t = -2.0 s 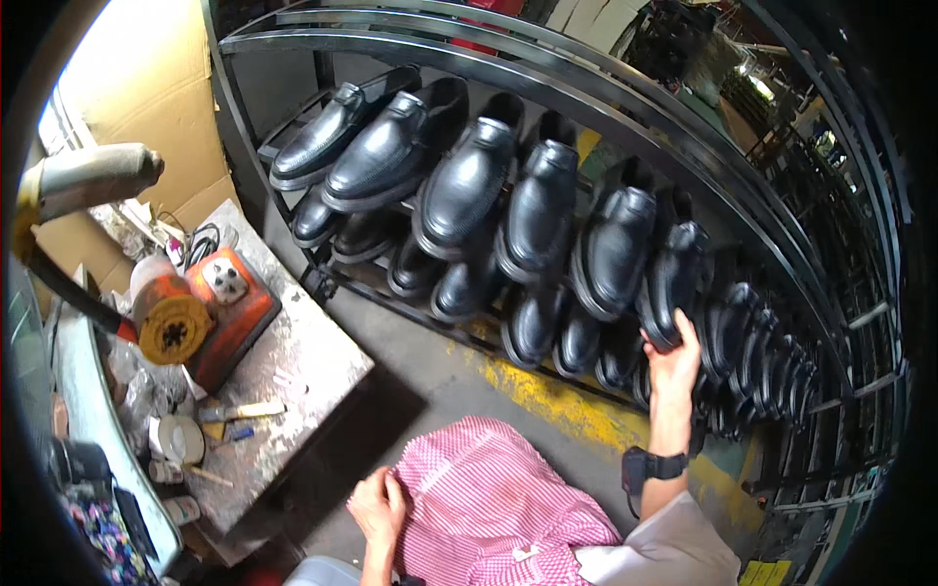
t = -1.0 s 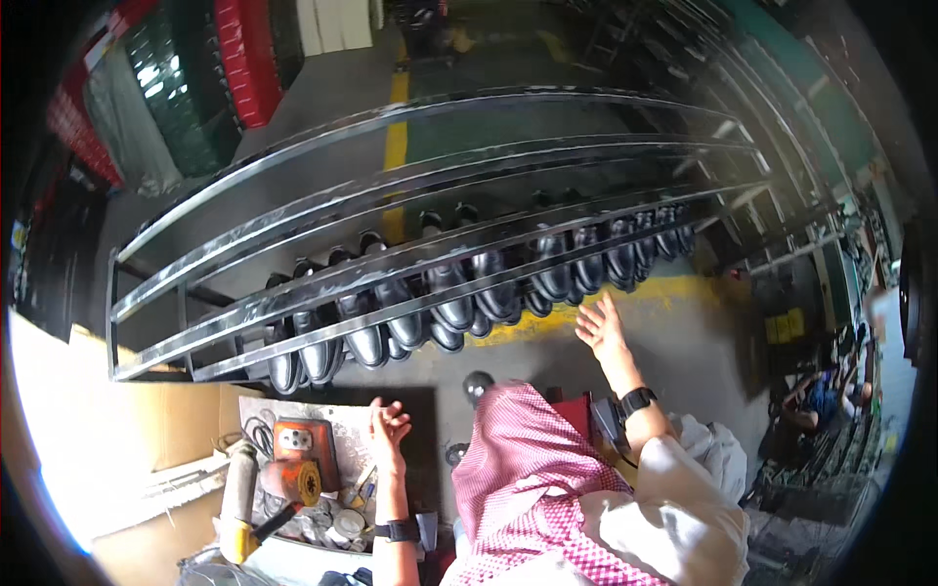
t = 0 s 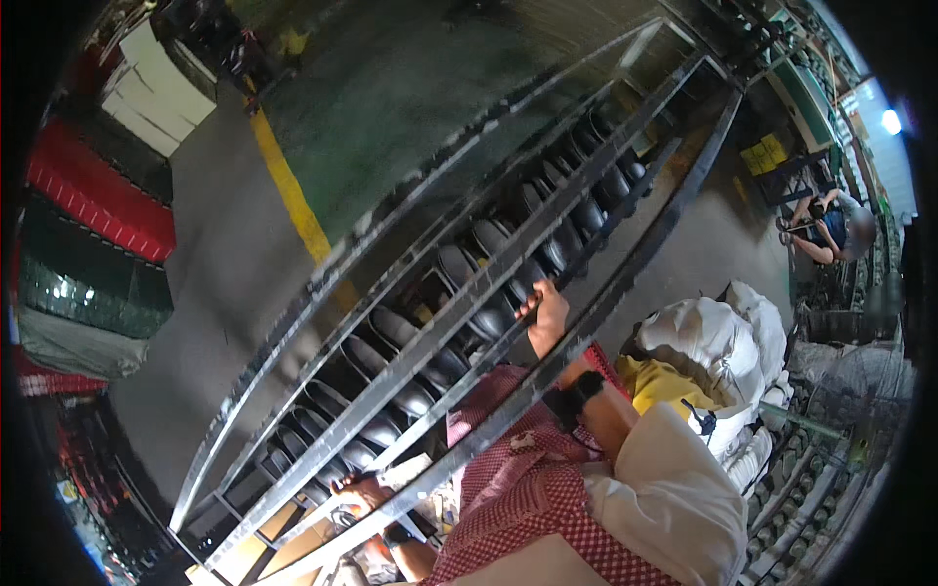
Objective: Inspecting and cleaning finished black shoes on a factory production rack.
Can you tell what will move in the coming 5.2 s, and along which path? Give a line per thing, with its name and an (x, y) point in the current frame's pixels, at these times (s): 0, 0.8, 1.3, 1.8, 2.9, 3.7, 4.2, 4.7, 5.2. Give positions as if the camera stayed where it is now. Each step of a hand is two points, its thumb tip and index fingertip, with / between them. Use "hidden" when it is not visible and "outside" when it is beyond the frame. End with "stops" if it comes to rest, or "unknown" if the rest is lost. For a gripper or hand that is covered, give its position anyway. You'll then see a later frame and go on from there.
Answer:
black metal shoe rack: (462, 300) (477, 311) (543, 231) (609, 155) (713, 175) (783, 206) (798, 206) (802, 189) (822, 205)
left hand: (349, 424)/(353, 418) (342, 428)/(344, 424) (371, 329)/(378, 337) (463, 160)/(467, 165) (661, 137)/(661, 143) (777, 185)/(780, 193) (802, 207)/(803, 217) (815, 201)/(814, 206) (819, 179)/(816, 186)
right hand: (539, 282)/(538, 293) (615, 289)/(610, 298) (662, 231)/(658, 240) (709, 181)/(702, 177) (764, 202)/(762, 204) (829, 267)/(828, 268) (844, 286)/(838, 285) (838, 267)/(836, 268) (841, 250)/(837, 251)

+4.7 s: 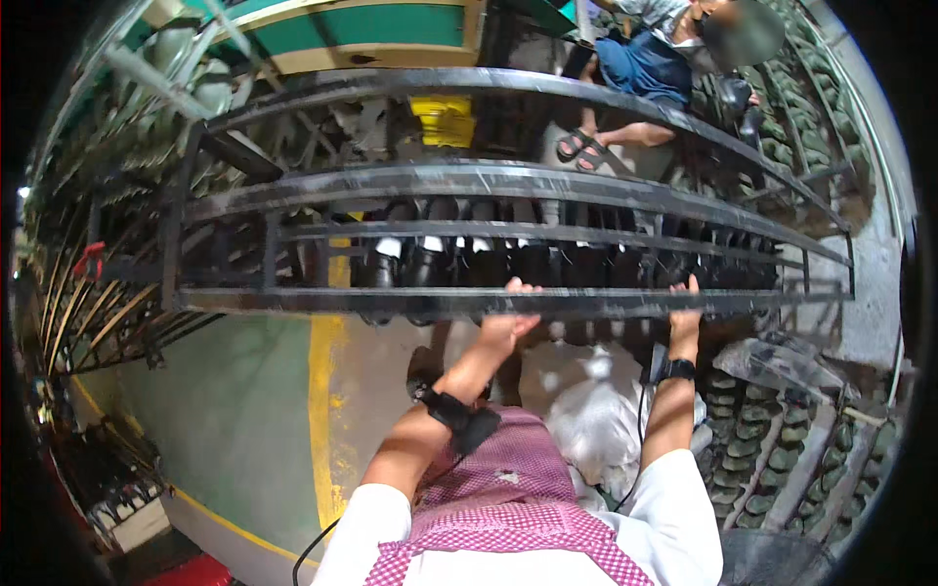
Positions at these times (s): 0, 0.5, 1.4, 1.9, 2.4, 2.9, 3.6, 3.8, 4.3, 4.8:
black metal shoe rack: (506, 234) (599, 173) (579, 158) (585, 172) stops
left hand: (525, 285)/(536, 286) (530, 173)/(535, 188) (459, 293)/(479, 298) (433, 448)/(436, 446) (420, 442)/(425, 434) (381, 514)/(385, 510) (383, 522)/(388, 516) (363, 519)/(367, 508) (364, 515)/(367, 509) (397, 531)/(399, 523)
right hand: (701, 281)/(697, 285) (704, 221)/(694, 226) (702, 212)/(699, 227) (586, 331)/(578, 341) (545, 404)/(550, 398) (430, 436)/(433, 426) (394, 426)/(398, 419) (415, 421)/(418, 414) (405, 402)/(407, 401) (362, 413)/(368, 412)

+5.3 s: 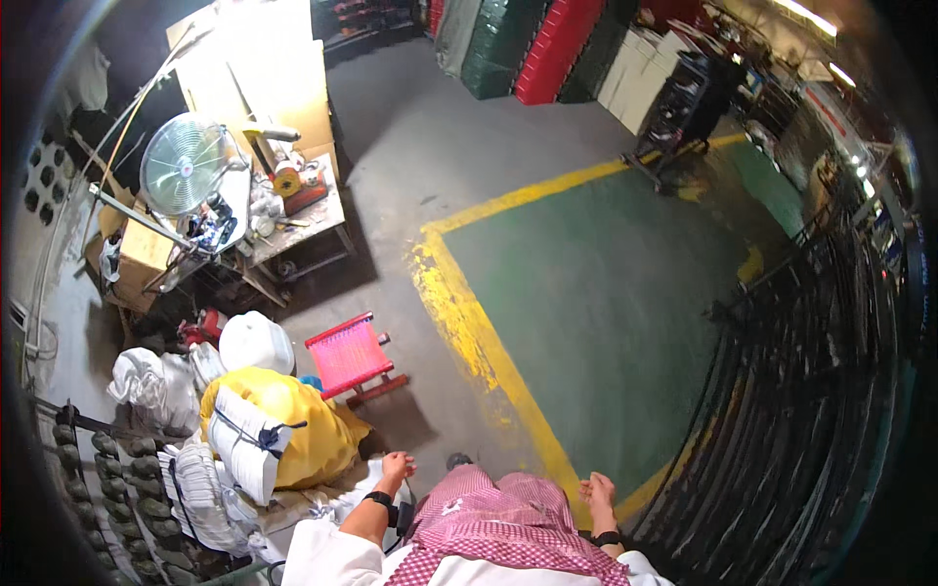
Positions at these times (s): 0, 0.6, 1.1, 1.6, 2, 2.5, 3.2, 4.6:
floral handbag: (214, 230) (214, 230) (214, 230) (214, 230) (214, 230) (214, 230) (214, 230) (196, 239)
left hand: (404, 453)/(408, 451) (418, 366)/(420, 366) (388, 391)/(392, 391) (340, 345)/(346, 347) (334, 338)/(341, 342) (326, 259)/(330, 262) (316, 284)/(321, 288) (195, 249)/(200, 250)
right hand: (593, 477)/(592, 475) (596, 382)/(594, 386) (456, 142)/(441, 147) (301, 80)/(285, 98) (297, 65)/(293, 74) (327, 27)/(330, 25) (323, 27)/(315, 21) (360, 231)/(361, 235)

